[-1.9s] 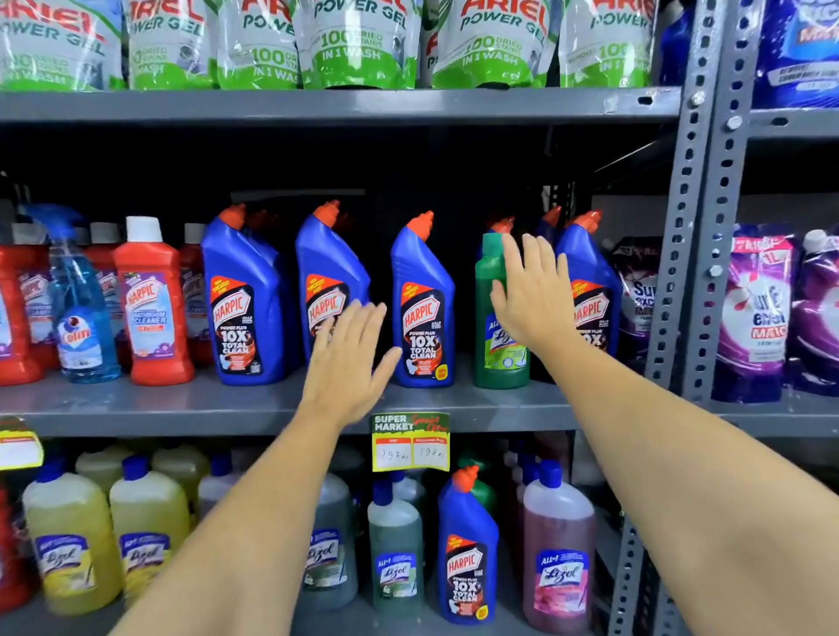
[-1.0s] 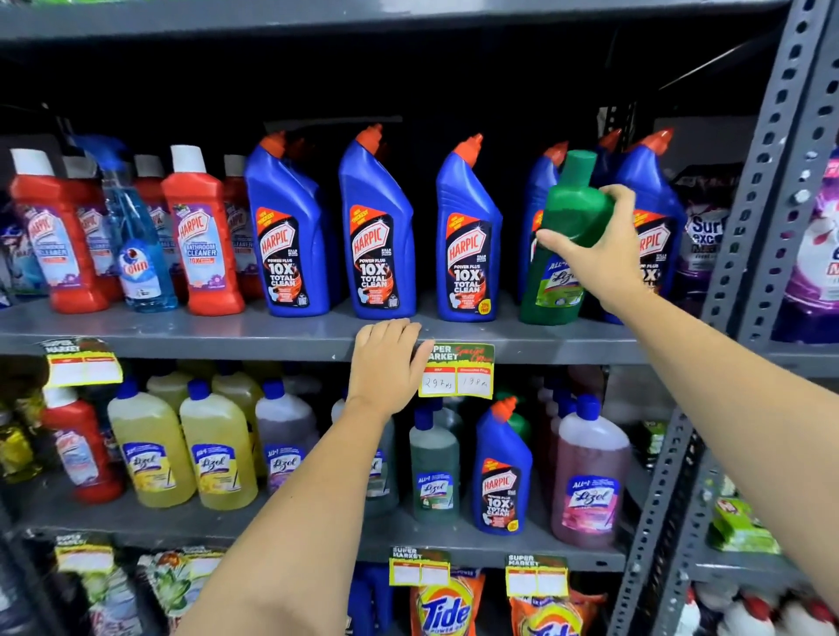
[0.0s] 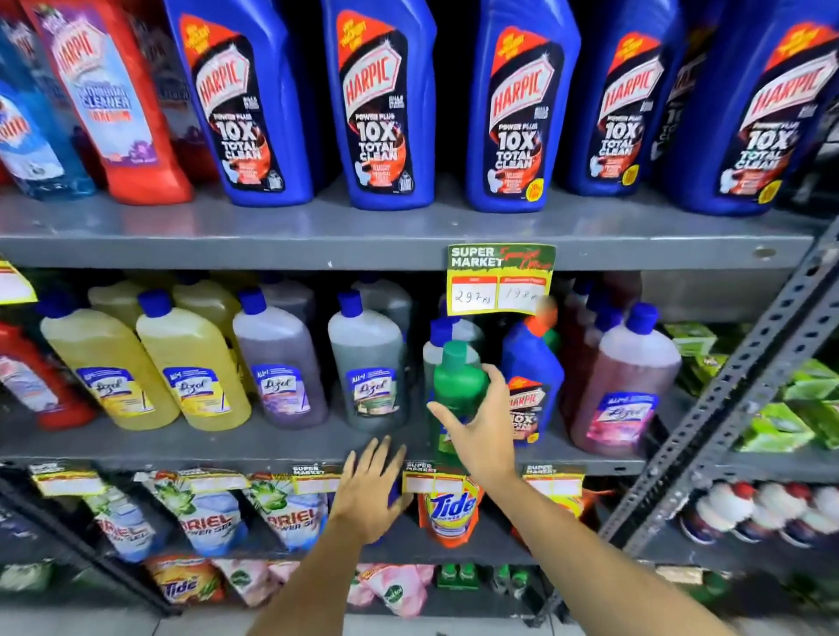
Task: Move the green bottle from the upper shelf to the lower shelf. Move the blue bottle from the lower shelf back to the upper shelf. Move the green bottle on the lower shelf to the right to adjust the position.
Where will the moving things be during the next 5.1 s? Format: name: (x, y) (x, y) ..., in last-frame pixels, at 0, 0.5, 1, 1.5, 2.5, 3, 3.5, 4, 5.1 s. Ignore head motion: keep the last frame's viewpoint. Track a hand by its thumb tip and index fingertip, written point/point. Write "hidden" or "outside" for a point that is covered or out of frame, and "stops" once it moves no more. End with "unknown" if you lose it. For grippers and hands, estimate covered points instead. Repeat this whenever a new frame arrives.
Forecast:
blue Harpic bottle: (531, 375) (531, 375) (526, 379) (585, 407) (667, 80) (653, 78) (640, 84) (638, 82) (640, 110)
left hand: (407, 497)/(392, 473) (405, 497)/(399, 465) (409, 490)/(402, 456) (438, 366)/(439, 327) (444, 217)/(436, 218) (442, 220)/(435, 218) (444, 219)/(438, 216) (445, 222)/(437, 218) (416, 470)/(403, 461)
right hand: (429, 403)/(477, 365) (459, 429)/(511, 392) (505, 397)/(552, 358) (556, 441)/(615, 387) (634, 122)/(777, 29) (565, 181)/(726, 71) (570, 184)/(652, 147) (572, 181)/(653, 143) (461, 426)/(497, 388)

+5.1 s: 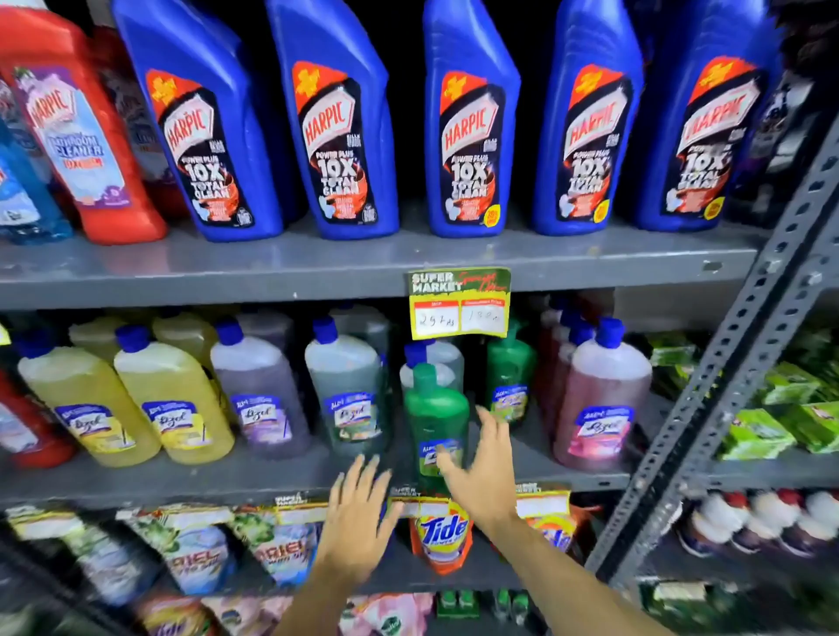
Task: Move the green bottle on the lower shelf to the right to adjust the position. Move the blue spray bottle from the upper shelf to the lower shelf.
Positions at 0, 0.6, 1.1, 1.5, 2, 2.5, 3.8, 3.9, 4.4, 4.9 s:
green Lizol bottle: (437, 426) (457, 419) (515, 405) (514, 402) (513, 403) (509, 401) hidden hidden hidden hidden
blue Colin spray bottle: (16, 181) (16, 181) (16, 181) (16, 181) (16, 181) (16, 181) (16, 181) (16, 181) (16, 181) outside
left hand: (397, 495)/(387, 487) (396, 519)/(387, 486) (397, 511)/(386, 489) (396, 511)/(385, 488) (396, 519)/(386, 488) (394, 522)/(386, 489) (118, 305)/(98, 258) (79, 297)/(64, 250) outside outside
right hand: (438, 449)/(474, 408) (424, 454)/(469, 420) (473, 449)/(535, 420) (477, 448)/(527, 421) (476, 446)/(527, 423) (474, 448)/(518, 420) (237, 240)/(237, 188) (195, 239)/(196, 190) outside outside

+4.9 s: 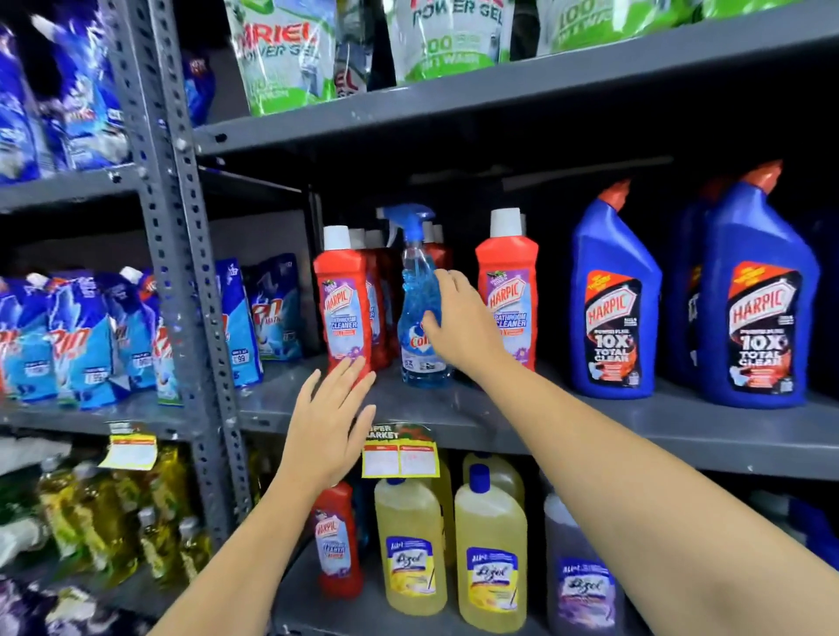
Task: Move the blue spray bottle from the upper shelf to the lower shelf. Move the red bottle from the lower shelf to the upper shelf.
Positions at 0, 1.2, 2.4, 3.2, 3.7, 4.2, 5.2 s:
blue Colin spray bottle: (419, 306) (414, 306) (419, 555) (379, 550) stops
red Harpic bottle: (336, 535) (336, 535) (336, 535) (336, 535) (338, 521) (295, 511) (408, 312)
left hand: (372, 400)/(371, 375) (359, 404)/(355, 400) outside/(366, 632) outside/(324, 616) outside/(324, 622) (301, 619)/(313, 595) (346, 411)/(342, 397)
right hand: (428, 311)/(439, 272) (351, 325)/(400, 293) (384, 579)/(433, 539) (374, 582)/(385, 569) (312, 544)/(352, 516) (271, 548)/(298, 498) (395, 326)/(419, 302)

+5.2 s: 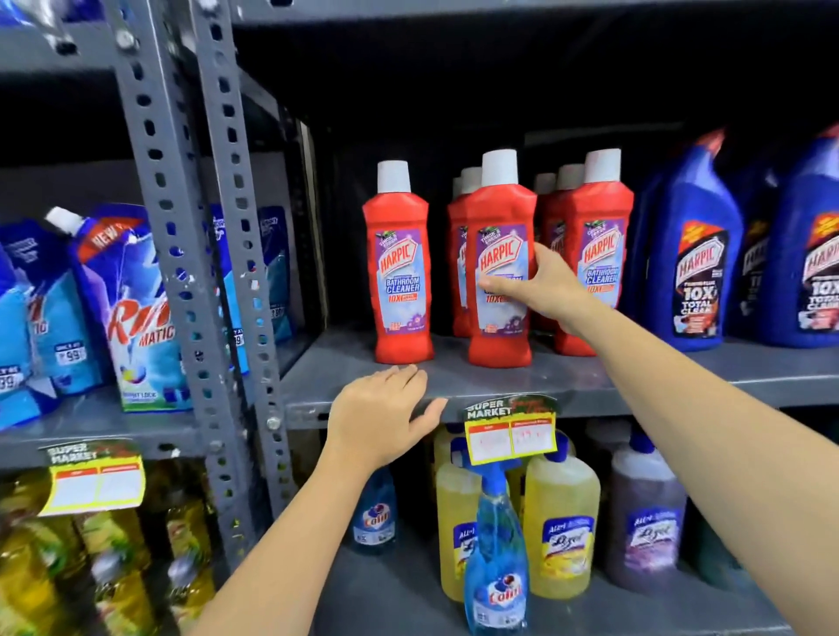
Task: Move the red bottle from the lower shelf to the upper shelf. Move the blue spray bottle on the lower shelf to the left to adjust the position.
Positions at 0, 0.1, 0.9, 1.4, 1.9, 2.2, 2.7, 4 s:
blue Colin spray bottle: (496, 548) (496, 548) (496, 548) (496, 548) (496, 548) (496, 548) (496, 548) (398, 534)
left hand: (435, 390)/(415, 375) (435, 392)/(415, 375) (435, 390)/(413, 377) (436, 390)/(414, 379) (435, 390)/(413, 381) (437, 391)/(414, 380) (419, 470)/(419, 426) outside
right hand: (480, 287)/(496, 259) (483, 315)/(500, 278) (482, 336)/(499, 302) (489, 336)/(496, 302) (486, 334)/(497, 301) (486, 336)/(497, 308) (591, 351)/(605, 340) (395, 570)/(421, 536)

